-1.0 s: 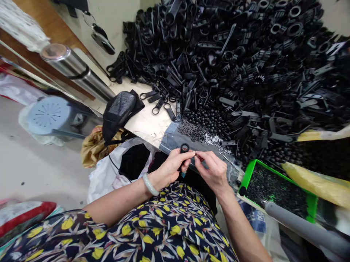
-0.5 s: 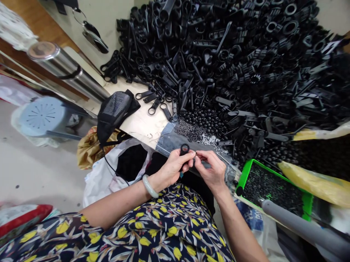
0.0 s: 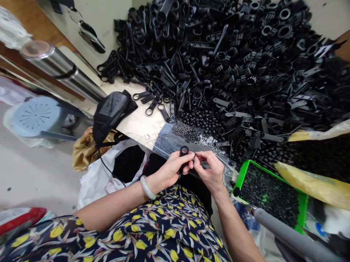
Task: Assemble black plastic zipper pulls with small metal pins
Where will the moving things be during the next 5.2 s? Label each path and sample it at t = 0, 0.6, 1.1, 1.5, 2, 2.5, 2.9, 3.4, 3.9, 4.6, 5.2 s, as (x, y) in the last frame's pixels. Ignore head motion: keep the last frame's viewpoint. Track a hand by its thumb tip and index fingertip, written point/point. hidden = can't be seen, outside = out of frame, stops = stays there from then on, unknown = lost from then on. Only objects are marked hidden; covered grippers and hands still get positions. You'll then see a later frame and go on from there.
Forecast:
flat black zipper pull cover: hidden hidden hidden hidden hidden hidden hidden (230, 122) (191, 156) (186, 158) hidden
left hand: (197, 154)/(193, 161) (189, 159)/(192, 157) (187, 161)/(190, 156) (186, 161)/(189, 155) (185, 162)/(188, 153) (184, 162)/(186, 156) (184, 161)/(187, 155) (188, 152)/(185, 150) (188, 148)/(195, 148) (190, 152)/(192, 152) (187, 160)/(190, 147)
right hand: (197, 159)/(196, 155) (189, 163)/(187, 161) (188, 163)/(185, 160) (187, 161)/(186, 160) (188, 158)/(186, 163) (184, 170)/(179, 159) (225, 131)/(221, 120) (233, 125)/(229, 116) (198, 167)/(192, 161) (187, 175)/(184, 161) (186, 164)/(187, 162)

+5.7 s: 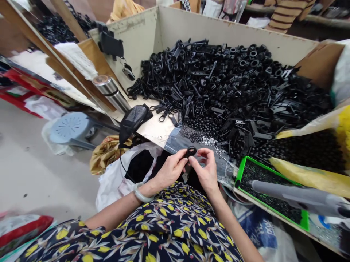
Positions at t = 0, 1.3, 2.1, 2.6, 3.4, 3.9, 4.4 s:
black plastic zipper pull with ring end: (190, 153) (190, 153) (192, 150) (200, 145) (202, 150) (201, 150) (199, 150)
left hand: (191, 161)/(194, 151) (186, 151)/(185, 147) (204, 126)/(206, 123) (196, 140)/(197, 138) (201, 152)/(205, 152) (200, 152)/(204, 151) (199, 152)/(204, 147)
right hand: (190, 158)/(198, 151) (194, 158)/(194, 153) (198, 154)/(199, 150) (206, 150)/(205, 148) (210, 145)/(209, 147) (209, 154)/(207, 155) (210, 155)/(208, 156)

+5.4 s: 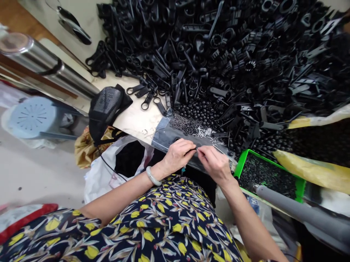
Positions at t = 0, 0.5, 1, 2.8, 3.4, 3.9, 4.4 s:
black plastic zipper pull with ring end: (191, 149) (187, 147) (183, 145) (180, 142) hidden hidden hidden
black plastic zipper pull with ring end: (148, 101) (148, 101) (148, 101) (148, 101) (148, 101) (153, 109) (159, 119)
gray electric screwdriver: (301, 212) (301, 212) (320, 229) (217, 165) (303, 222) stops
left hand: (195, 150)/(197, 149) (196, 151)/(197, 151) (195, 152)/(197, 151) (194, 151)/(195, 153) (120, 146)/(127, 137) (142, 103)/(153, 105) (162, 107)/(160, 113)
right hand: (201, 153)/(197, 151) (209, 184)/(204, 179) (253, 183)/(261, 178) (195, 152)/(201, 154) (282, 199)/(287, 185) unknown

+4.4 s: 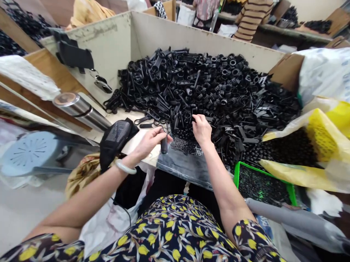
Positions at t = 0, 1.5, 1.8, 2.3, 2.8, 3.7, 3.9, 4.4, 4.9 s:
black plastic zipper pull with ring end: (164, 143) (189, 172) (188, 175) (190, 182) (180, 173) (183, 176) (181, 176) (174, 160) (175, 150)
left hand: (167, 133)/(166, 138) (193, 177)/(196, 171) (194, 178)/(196, 175) (192, 186)/(199, 180) (184, 179)/(185, 168) (188, 180)/(186, 179) (188, 181)/(186, 179) (180, 164)/(178, 160) (174, 152)/(179, 148)
right hand: (195, 122)/(192, 116) (197, 172)/(194, 169) (198, 177)/(192, 173) (194, 182)/(195, 168) (186, 176)/(183, 168) (187, 178)/(182, 169) (186, 177)/(180, 169) (196, 159)/(193, 156) (194, 154)/(194, 156)

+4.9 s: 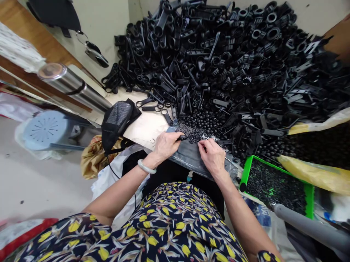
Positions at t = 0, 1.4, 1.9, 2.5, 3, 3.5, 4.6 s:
black plastic zipper pull with ring end: (180, 138) (182, 153) (183, 157) (167, 155) (174, 152) (181, 155) (184, 158)
left hand: (178, 140)/(184, 136) (196, 156)/(191, 159) (196, 160)/(193, 164) (179, 154)/(175, 157) (185, 152)/(183, 155) (192, 155)/(189, 159) (195, 159)/(193, 163)
right hand: (200, 143)/(200, 145) (197, 161)/(194, 159) (197, 163)/(197, 160) (208, 155)/(205, 154) (203, 147)/(201, 148) (197, 158)/(193, 158) (197, 162)/(195, 161)

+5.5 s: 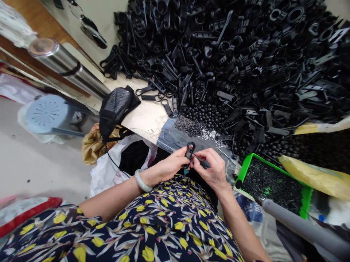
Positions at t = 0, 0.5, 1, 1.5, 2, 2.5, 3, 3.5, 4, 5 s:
black plastic zipper pull with ring end: (189, 154) (190, 153) (190, 152) (189, 152) (190, 150) (190, 150) (187, 152) (186, 153) (188, 155) (198, 156)
left hand: (193, 164)/(197, 156) (194, 162)/(196, 158) (190, 162)/(194, 157) (188, 161)/(193, 157) (188, 161)/(193, 156) (190, 161)/(191, 157) (190, 163)/(191, 156) (191, 162)/(192, 153) (190, 158)/(195, 152) (206, 156)/(208, 157)
right hand: (196, 158)/(195, 157) (195, 157)/(192, 154) (194, 158)/(191, 156) (193, 156)/(192, 155) (194, 153)/(195, 158) (195, 156)/(193, 155) (192, 160)/(190, 157) (213, 145)/(208, 140) (222, 141)/(218, 136) (201, 172)/(199, 167)

